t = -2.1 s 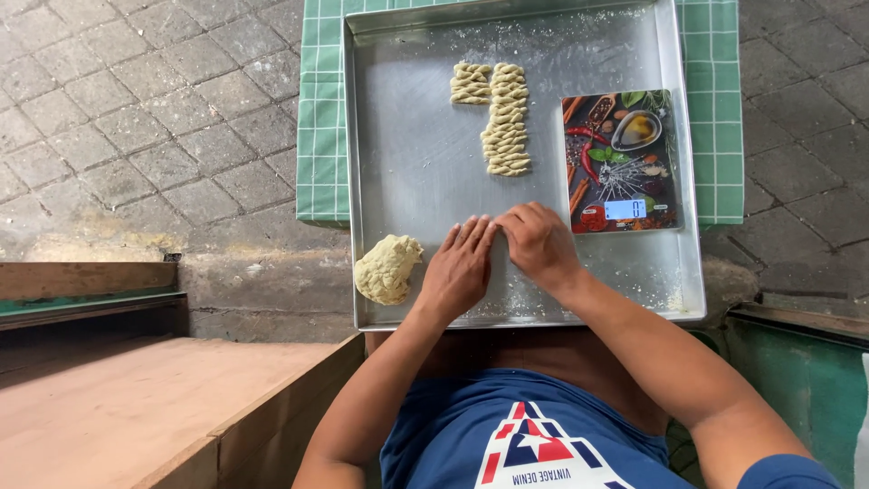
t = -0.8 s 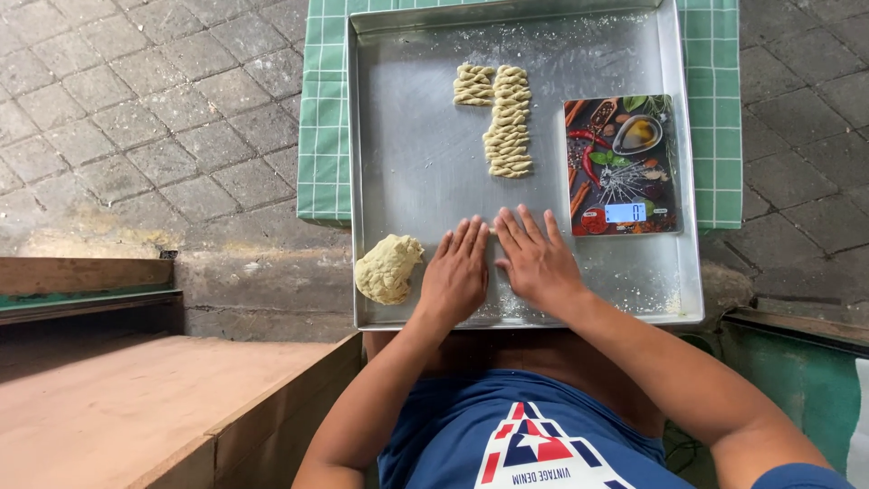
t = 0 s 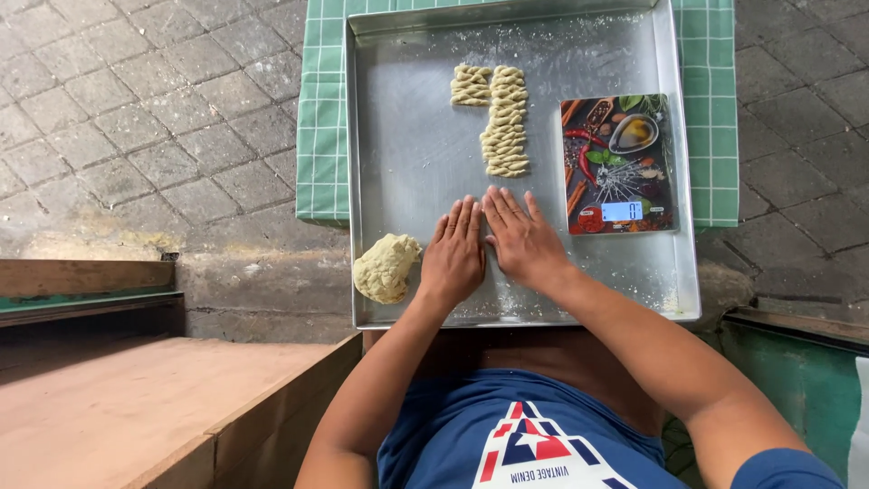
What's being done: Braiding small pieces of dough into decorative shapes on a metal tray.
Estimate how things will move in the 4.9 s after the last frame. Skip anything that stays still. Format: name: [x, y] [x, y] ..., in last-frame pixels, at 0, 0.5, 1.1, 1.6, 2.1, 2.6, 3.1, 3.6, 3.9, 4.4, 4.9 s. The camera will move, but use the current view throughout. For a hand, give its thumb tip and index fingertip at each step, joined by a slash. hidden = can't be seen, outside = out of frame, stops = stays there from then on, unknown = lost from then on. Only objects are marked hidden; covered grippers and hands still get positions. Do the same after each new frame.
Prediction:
small strand of dough: [488, 225] [488, 223] [479, 222] [483, 224] [491, 236] [500, 250] [527, 271] [504, 235] [501, 213] hidden hidden
left hand: [482, 250]/[478, 209] [474, 260]/[474, 218] [473, 258]/[471, 219] [477, 264]/[473, 224] [494, 247]/[493, 208] [517, 239]/[516, 240] [488, 240]/[498, 168] [517, 274]/[502, 179] [476, 232]/[469, 151] [544, 299]/[523, 185] [505, 255]/[486, 157]
right hand: [487, 242]/[485, 203] [490, 246]/[496, 208] [483, 263]/[484, 222] [488, 268]/[492, 222] [504, 240]/[502, 203] [519, 222]/[522, 205] [565, 274]/[508, 202] [584, 301]/[524, 175] [563, 310]/[515, 198] [563, 288]/[513, 193] [593, 275]/[520, 181]

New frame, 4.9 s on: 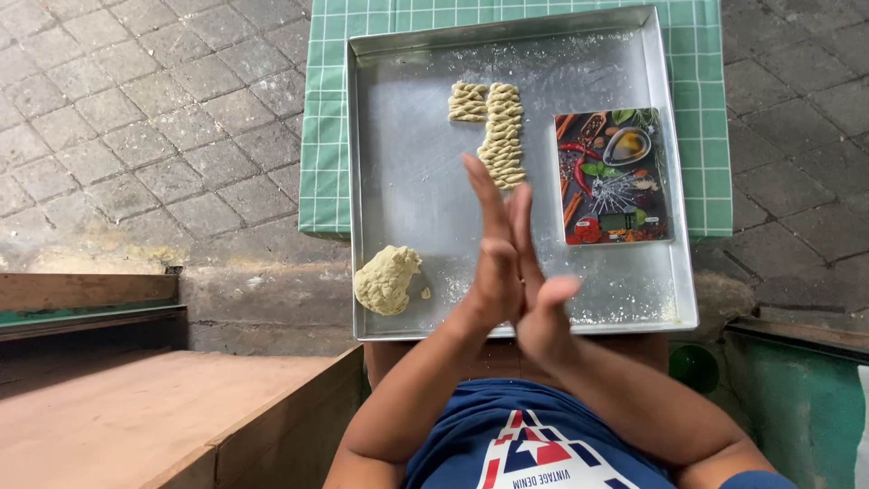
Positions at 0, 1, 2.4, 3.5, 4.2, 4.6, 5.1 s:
small strand of dough: hidden hidden hidden hidden [495, 234] [476, 218] [487, 243]
left hand: [499, 263]/[481, 170] [524, 271]/[481, 182] [438, 225]/[510, 193] [493, 266]/[495, 261] [497, 263]/[492, 224] [491, 259]/[485, 218] [493, 284]/[488, 241]
right hand: [585, 282]/[514, 192] [571, 303]/[522, 188] [557, 175]/[511, 142] [509, 259]/[516, 255] [504, 254]/[498, 223] [503, 249]/[482, 216] [501, 270]/[490, 239]

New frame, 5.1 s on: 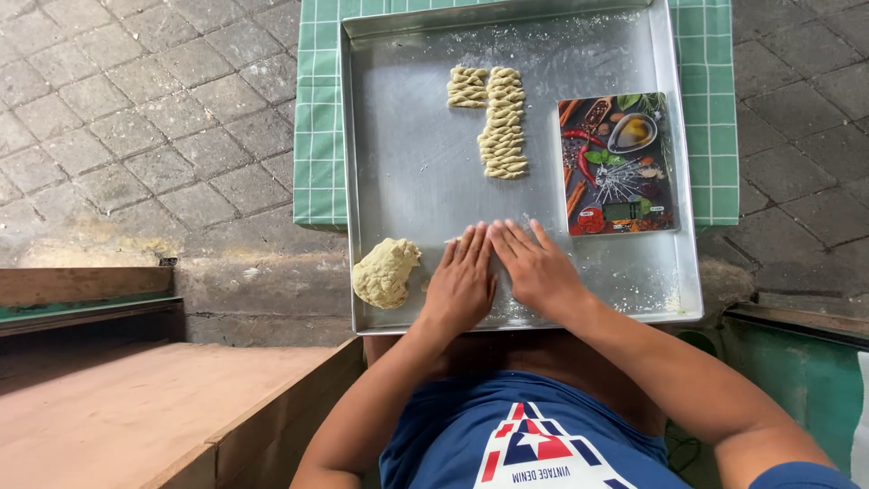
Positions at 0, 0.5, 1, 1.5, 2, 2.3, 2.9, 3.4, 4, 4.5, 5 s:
small strand of dough: [487, 235] [495, 237] [491, 227] [488, 218] [496, 222] [504, 223] [500, 217] [502, 213] [502, 208] stops
left hand: [494, 277]/[489, 233] [489, 272]/[484, 229] [488, 262]/[489, 221] [493, 263]/[497, 220] [490, 263]/[497, 223] [495, 253]/[499, 212] [491, 253]/[494, 214] [493, 252]/[496, 209] [493, 247]/[497, 209] [503, 248]/[500, 207] [496, 247]/[494, 207]
right hand: [502, 263]/[491, 230] [508, 233]/[502, 221] [499, 248]/[497, 214] [498, 254]/[497, 221] [496, 259]/[502, 217] [500, 250]/[511, 208] [500, 256]/[507, 216] [508, 243]/[512, 208] stops

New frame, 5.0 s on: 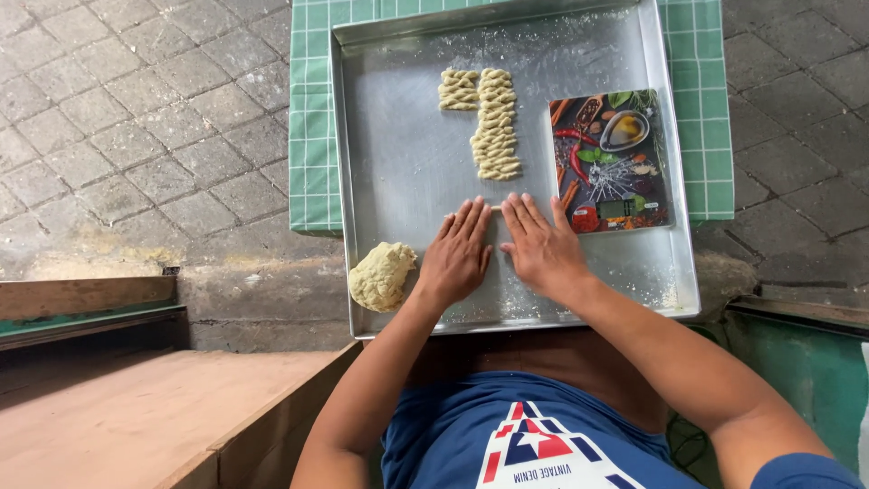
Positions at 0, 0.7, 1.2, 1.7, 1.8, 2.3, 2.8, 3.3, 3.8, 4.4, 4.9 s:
small strand of dough: [494, 208] [485, 196] [488, 208] [490, 216] [490, 212] [493, 228] [492, 218] [492, 208] [491, 195] [491, 208] [487, 207]
left hand: [490, 249]/[488, 209] [482, 233]/[479, 193] [482, 246]/[481, 206] [488, 256]/[487, 214] [487, 249]/[487, 208] [488, 265]/[484, 222] [488, 263]/[483, 219] [488, 252]/[481, 212] [498, 232]/[490, 196] [487, 255]/[484, 215] [487, 250]/[481, 210]
right hand: [498, 242]/[505, 205] [489, 233]/[493, 192] [488, 245]/[498, 205] [490, 248]/[498, 209] [487, 242]/[494, 206] [490, 260]/[500, 219] [493, 262]/[501, 218] [492, 252]/[505, 211] [497, 233]/[496, 196] [493, 253]/[495, 210] [484, 243]/[486, 201]

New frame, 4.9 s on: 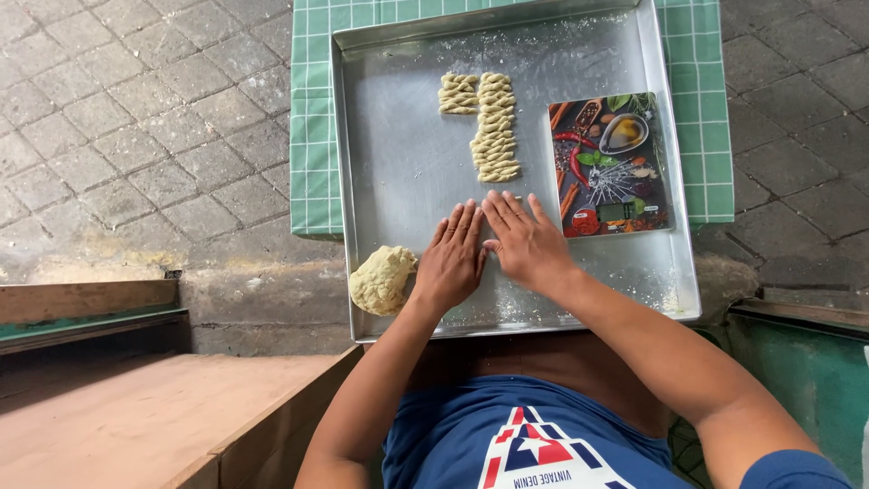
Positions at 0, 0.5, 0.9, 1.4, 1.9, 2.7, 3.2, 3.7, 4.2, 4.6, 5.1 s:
small strand of dough: [486, 209] [482, 209] [484, 226] [479, 223] [486, 236] [485, 264] stops
left hand: [487, 253]/[480, 212] [477, 251]/[468, 212] [460, 238]/[453, 233] [457, 237]/[453, 241] [487, 246]/[485, 246] [482, 261]/[477, 246] [483, 273]/[476, 263] [483, 271]/[476, 262] [483, 276]/[476, 262] [482, 273]/[473, 261] [479, 275]/[467, 257]
right hand: [483, 245]/[485, 204] [490, 241]/[495, 201] [513, 231]/[516, 233] [500, 242]/[501, 235] [492, 249]/[491, 240] [492, 266]/[490, 257] [501, 263]/[489, 264] [490, 273]/[492, 260] [494, 263]/[490, 261] [498, 259]/[495, 261] [496, 259]/[495, 270]

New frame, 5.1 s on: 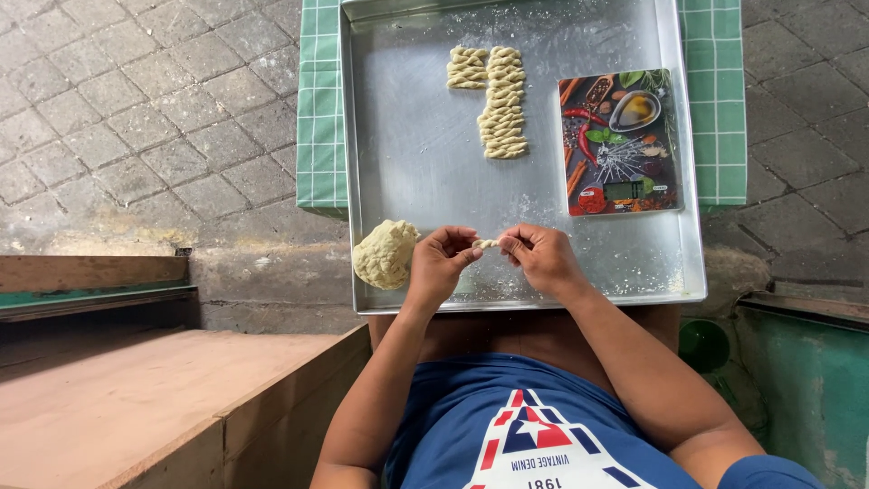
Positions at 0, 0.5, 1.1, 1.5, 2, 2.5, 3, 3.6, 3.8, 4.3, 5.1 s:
small strand of dough: [485, 243] [489, 242] [486, 241] [490, 239] [491, 238] [492, 237] [491, 237] [489, 219] [478, 162] [465, 94] [461, 89]
left hand: [483, 252]/[471, 234] [484, 249]/[473, 234] [480, 245]/[470, 234] [482, 244]/[471, 233] [484, 243]/[473, 232] [484, 244]/[480, 237] [477, 242]/[478, 241] [471, 220]/[466, 225] [457, 165]/[454, 172] [447, 97]/[446, 101] [444, 103]/[443, 91]
right hand: [500, 235]/[499, 246] [503, 233]/[501, 234] [498, 238]/[500, 237] [504, 233]/[503, 234] [506, 230]/[505, 230] [498, 232]/[504, 235] [499, 235]/[508, 236] [498, 214]/[508, 219] [487, 160]/[501, 162] [479, 90]/[487, 94] [484, 88]/[486, 93]

